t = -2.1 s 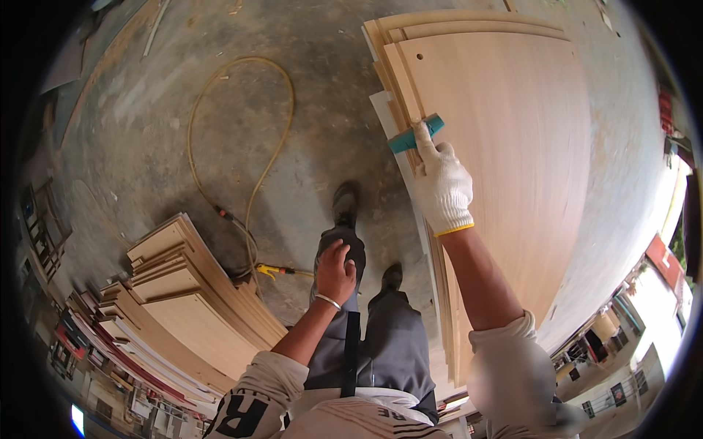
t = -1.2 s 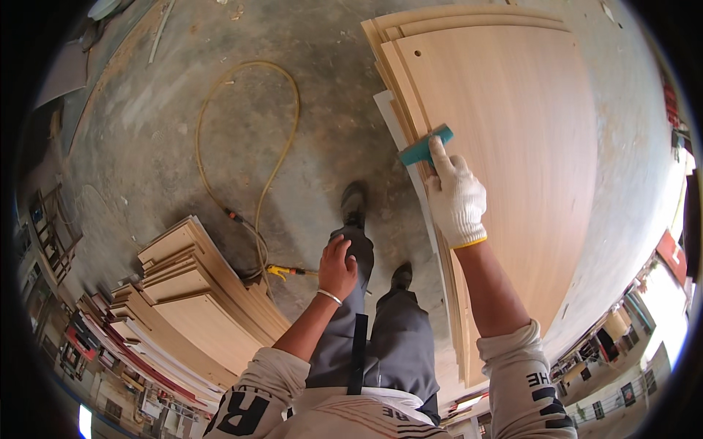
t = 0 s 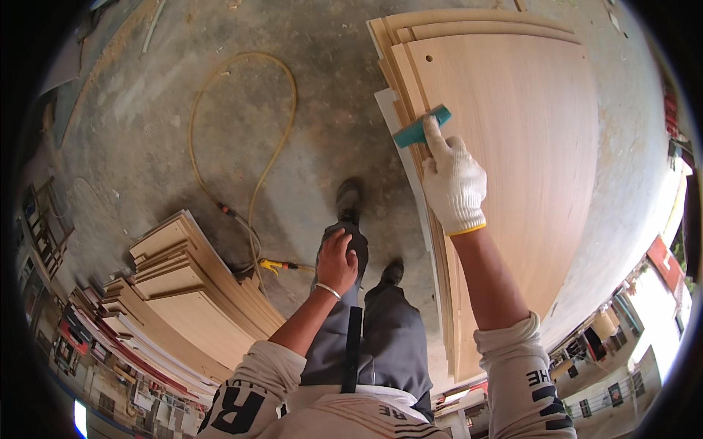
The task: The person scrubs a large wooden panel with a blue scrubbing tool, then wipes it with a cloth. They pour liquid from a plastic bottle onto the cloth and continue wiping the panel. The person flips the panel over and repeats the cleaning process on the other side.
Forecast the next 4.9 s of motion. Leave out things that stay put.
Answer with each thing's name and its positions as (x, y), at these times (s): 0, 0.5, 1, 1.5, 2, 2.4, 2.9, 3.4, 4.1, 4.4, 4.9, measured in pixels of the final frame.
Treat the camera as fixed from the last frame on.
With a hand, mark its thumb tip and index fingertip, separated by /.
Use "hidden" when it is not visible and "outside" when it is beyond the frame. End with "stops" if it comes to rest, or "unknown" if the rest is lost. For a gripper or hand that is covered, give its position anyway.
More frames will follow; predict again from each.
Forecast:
teal hand scraper: (423, 128) (425, 151) (424, 141) (425, 153) (383, 55) (354, 181) (388, 130) (379, 148) (395, 145) (390, 131) (396, 128)
left hand: (352, 251)/(349, 235) (354, 253)/(351, 237) (356, 254)/(352, 237) (366, 247)/(363, 229) (353, 230)/(353, 209) (241, 210)/(245, 193) (260, 207)/(268, 190) (256, 202)/(263, 185) (266, 210)/(274, 193) stops
right hand: (427, 151)/(430, 125) (433, 176)/(432, 144) (434, 169)/(431, 137) (436, 180)/(432, 148) (392, 79)/(389, 48) (345, 198)/(365, 178) (376, 131)/(373, 137) (369, 149)/(372, 152) (379, 145)/(373, 146) (373, 132)/(365, 135) (375, 129)/(369, 132)

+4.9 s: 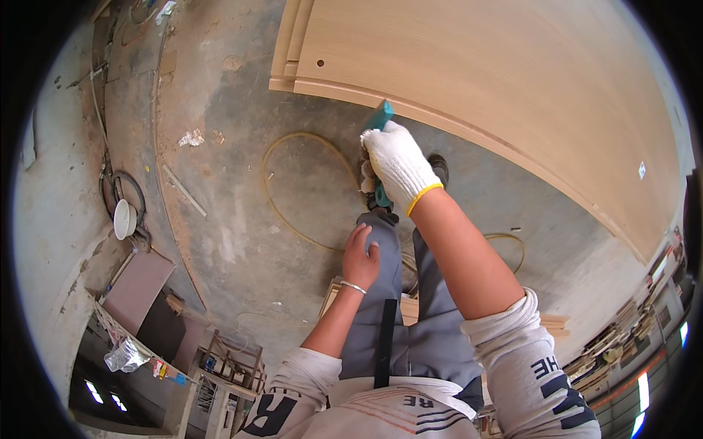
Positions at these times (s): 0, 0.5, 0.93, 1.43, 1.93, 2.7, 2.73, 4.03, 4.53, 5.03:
teal hand scraper: (379, 119) (396, 128) (416, 138) (461, 239) (479, 255) (560, 243) (568, 242) (583, 238) (542, 212) (553, 183)
right hand: (367, 137)/(365, 143) (381, 139)/(380, 145) (399, 152)/(399, 159) (460, 243)/(458, 246) (473, 269)/(474, 264) (554, 254)/(575, 235) (561, 253)/(581, 235) (576, 251)/(592, 233) (545, 219)/(537, 207) (556, 187)/(550, 173)

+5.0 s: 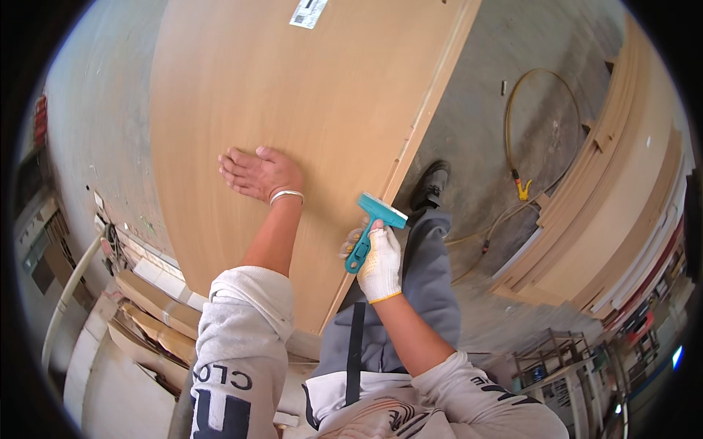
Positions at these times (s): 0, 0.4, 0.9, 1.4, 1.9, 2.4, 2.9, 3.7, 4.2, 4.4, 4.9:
teal hand scraper: (376, 218) (375, 192) (367, 203) (378, 185) (385, 179) (400, 141) (397, 147) (415, 124) (410, 126) (423, 100) (423, 103)
left hand: (260, 149)/(229, 150) (254, 147)/(224, 149) (253, 146)/(223, 148) (253, 147)/(223, 150) (252, 149)/(223, 152) (250, 153)/(222, 154) (248, 156)/(220, 158) (250, 156)/(222, 158) stops
right hand: (378, 219)/(366, 225) (380, 192)/(362, 195) (377, 214)/(354, 207) (384, 207)/(363, 203) (392, 195)/(370, 190) (403, 164)/(381, 160) (403, 170)/(384, 173) (412, 151)/(397, 146) (418, 143)/(395, 138) (427, 123)/(405, 120) (433, 121)/(410, 118)

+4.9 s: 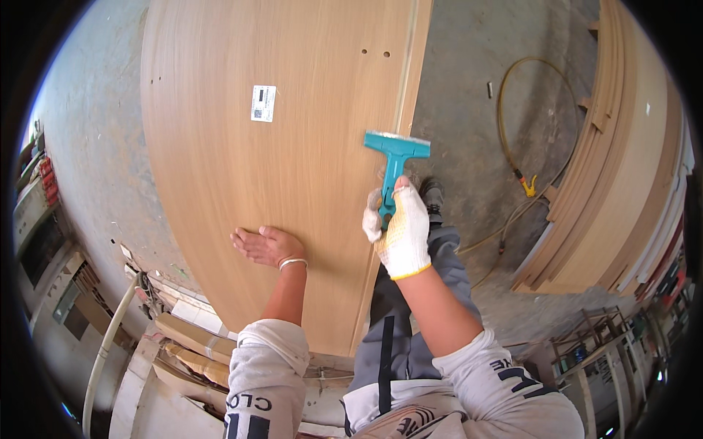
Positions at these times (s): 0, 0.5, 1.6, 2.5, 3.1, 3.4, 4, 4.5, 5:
teal hand scraper: (395, 157) (402, 134) (406, 96) (425, 20) (526, 120) (480, 167) (547, 107) (526, 40) (487, 104)
left hand: (260, 226)/(236, 229) (259, 227)/(236, 230) (262, 231)/(238, 233) (265, 235)/(239, 237) (379, 203)/(352, 172) (434, 97)/(424, 56) (377, 41)/(350, 18) (306, 86)/(264, 87) (311, 88)/(268, 90)
right hand: (407, 175)/(386, 174) (412, 155)/(393, 155) (415, 112)/(401, 114) (435, 32)/(419, 36) (534, 115)/(527, 120) (493, 169)/(484, 175) (557, 117)/(549, 113) (516, 39)/(518, 42) (486, 101)/(487, 102)

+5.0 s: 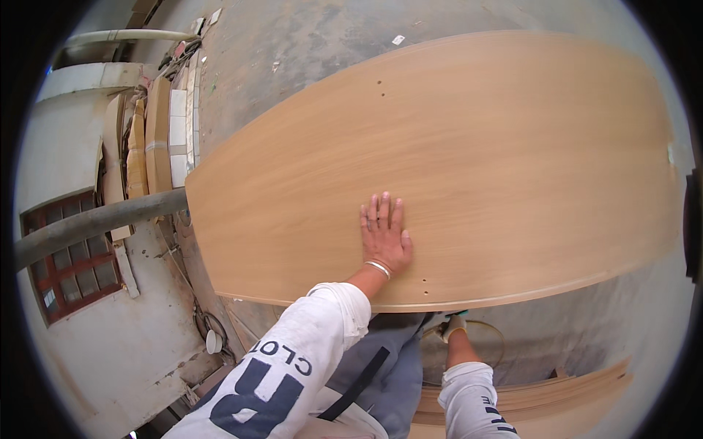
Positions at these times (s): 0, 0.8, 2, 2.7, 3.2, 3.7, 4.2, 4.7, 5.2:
teal hand scraper: (456, 315) hidden (499, 292) stops
gray cloth rag: hidden hidden hidden hidden (622, 171) hidden hidden hidden (649, 308)
left hand: (415, 228)/(407, 195) (413, 234)/(406, 201) (596, 188)/(591, 183) (619, 237)/(621, 216) (536, 254)/(536, 226) (556, 266)/(557, 232) unknown
right hand: (457, 314)/(456, 315) (623, 247)/(637, 229) (658, 227)/(672, 198) (683, 164)/(682, 157) (624, 190)/(624, 172) unknown

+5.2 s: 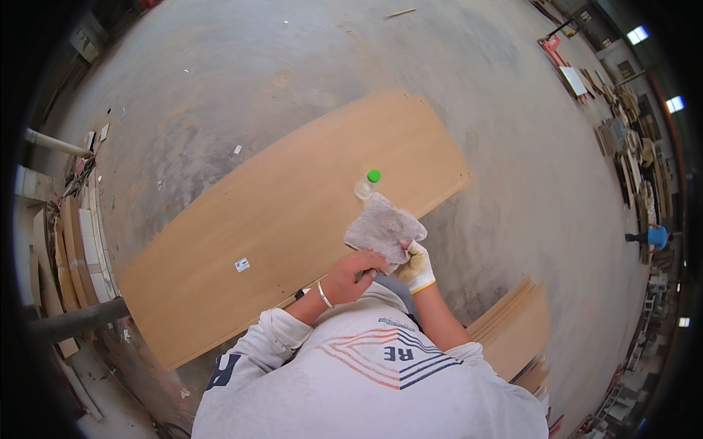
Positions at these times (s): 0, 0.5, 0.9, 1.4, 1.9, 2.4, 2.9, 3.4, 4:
gray cloth rag: (384, 229) (440, 245) (440, 219) (417, 197) (406, 187) (395, 208) (450, 223) (468, 190) hidden
clear plastic bottle with green cap: (367, 185) (361, 190) (388, 183) (385, 155) (366, 147) (327, 168) (335, 161) stops
left hand: (373, 272)/(385, 265) (363, 207)/(348, 190) (374, 196)/(373, 182) (370, 166)/(374, 163) (351, 162)/(356, 158) (318, 185)/(306, 179) (333, 206)/(322, 193) (364, 170)/(360, 151) (360, 165)/(357, 148)
right hand: (402, 244)/(393, 236) (452, 248)/(449, 239) (449, 221)/(444, 216) (432, 199)/(418, 192) (430, 188)/(410, 179) (423, 208)/(408, 201) (439, 226)/(440, 226) (456, 196)/(459, 195) (432, 259)/(426, 255)

